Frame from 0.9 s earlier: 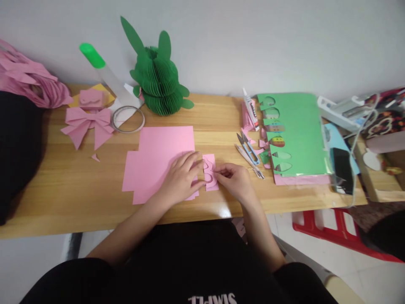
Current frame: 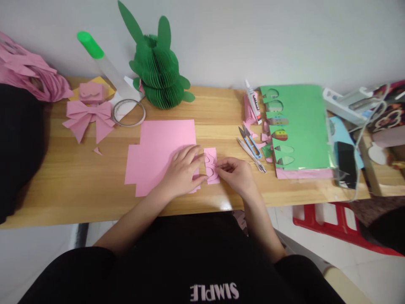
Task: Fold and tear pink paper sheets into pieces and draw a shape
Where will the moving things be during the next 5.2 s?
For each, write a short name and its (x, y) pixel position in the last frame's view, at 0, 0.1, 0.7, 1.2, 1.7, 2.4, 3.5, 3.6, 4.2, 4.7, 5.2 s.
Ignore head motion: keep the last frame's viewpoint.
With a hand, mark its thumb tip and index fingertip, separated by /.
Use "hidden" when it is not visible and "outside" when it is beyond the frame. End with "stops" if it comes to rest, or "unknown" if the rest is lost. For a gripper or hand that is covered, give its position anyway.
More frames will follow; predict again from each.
clear pen: (252, 156) (252, 156) (252, 156) (252, 156) (252, 156) (252, 156) (252, 156) (252, 156) (245, 145) (248, 154) (238, 158)
left hand: (206, 176)/(206, 158) (206, 176)/(206, 158) (205, 176)/(207, 157) (203, 165)/(205, 160) (201, 176)/(208, 166) (201, 176)/(208, 167) (207, 176)/(207, 168) (209, 175)/(208, 168) (205, 171)/(207, 167) stops
right hand: (216, 169)/(214, 167) (215, 169)/(214, 166) (213, 168)/(207, 166) (215, 175)/(208, 165) (214, 176)/(207, 165) (215, 175)/(212, 163) (212, 176)/(212, 163) (211, 176)/(212, 163) (237, 158)/(235, 148) (251, 141)/(243, 133) (222, 154)/(215, 152)

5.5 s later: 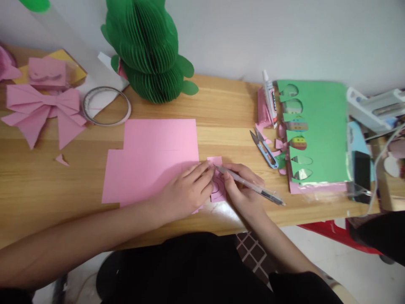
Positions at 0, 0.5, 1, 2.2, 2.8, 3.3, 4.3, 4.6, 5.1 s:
clear pen: (250, 184) (246, 190) (243, 180) (247, 167) (251, 174) (253, 177) (255, 188) (253, 186) (254, 194)
right hand: (225, 174)/(221, 169) (223, 173)/(217, 169) (221, 169)/(214, 163) (223, 164)/(217, 160) (225, 169)/(219, 166) (227, 172)/(222, 169) (231, 178)/(224, 173) (229, 176)/(222, 173) (230, 181)/(225, 177)

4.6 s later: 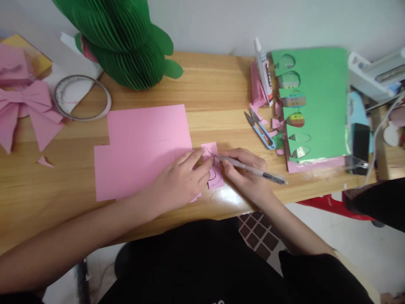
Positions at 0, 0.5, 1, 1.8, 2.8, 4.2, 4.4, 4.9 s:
clear pen: (249, 169) (251, 176) (251, 180) (253, 176) (245, 173) (249, 167) (249, 164) (245, 156)
right hand: (224, 161)/(217, 159) (227, 167)/(221, 163) (226, 171)/(220, 167) (226, 167)/(221, 164) (219, 165)/(214, 161) (222, 164)/(216, 162) (220, 163)/(216, 162) (216, 162)/(211, 160)

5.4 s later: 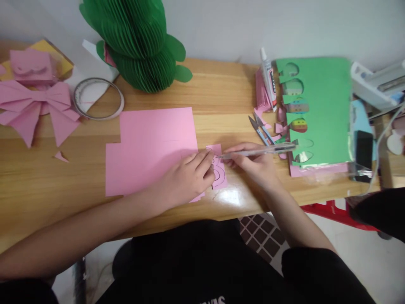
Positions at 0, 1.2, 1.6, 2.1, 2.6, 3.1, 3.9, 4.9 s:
clear pen: (258, 151) (243, 204) (249, 187) (248, 185) (252, 184) (261, 189) (255, 190) (244, 215)
left hand: (206, 171)/(208, 169) (201, 203)/(212, 185) (202, 204)/(212, 185) (202, 204)/(212, 185) (201, 207)/(212, 185) (202, 208)/(211, 185) (201, 209)/(212, 185) (209, 212)/(212, 185)
right hand: (228, 156)/(225, 155) (228, 186)/(219, 178) (225, 176)/(219, 174) (221, 175)/(216, 172) (225, 173)/(221, 174) (231, 177)/(227, 181) (226, 182)/(221, 185) (227, 193)/(220, 184)

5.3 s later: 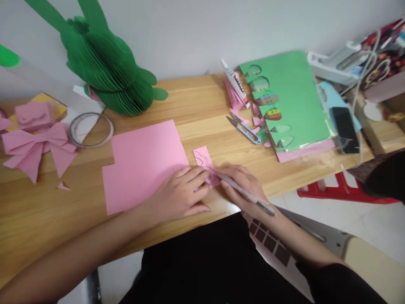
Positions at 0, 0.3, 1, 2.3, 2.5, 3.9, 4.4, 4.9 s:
clear pen: (242, 191) (256, 186) (244, 203) (251, 185) (250, 181) (250, 173) (254, 179) (254, 178)
left hand: (212, 209)/(206, 189) (212, 208)/(207, 188) (213, 206)/(211, 182) stops
right hand: (222, 181)/(216, 173) (226, 173)/(222, 168) (221, 184)/(217, 178) (219, 176)/(218, 172) (218, 174)/(217, 170) (218, 173)/(218, 172) (224, 175)/(221, 175) (222, 176)/(221, 174)

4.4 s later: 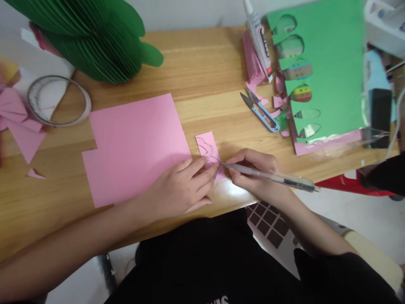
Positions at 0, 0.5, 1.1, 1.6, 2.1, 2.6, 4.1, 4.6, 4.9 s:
clear pen: (270, 177) (269, 176) (268, 179) (259, 162) (258, 158) (262, 159) (257, 159) stops
right hand: (231, 169)/(228, 168) (230, 169)/(228, 167) (230, 172)/(229, 172) (225, 167)/(229, 170) (225, 152)/(229, 170) (227, 153)/(229, 168) (226, 155)/(234, 172) (224, 161)/(230, 177) (226, 160)/(232, 177)

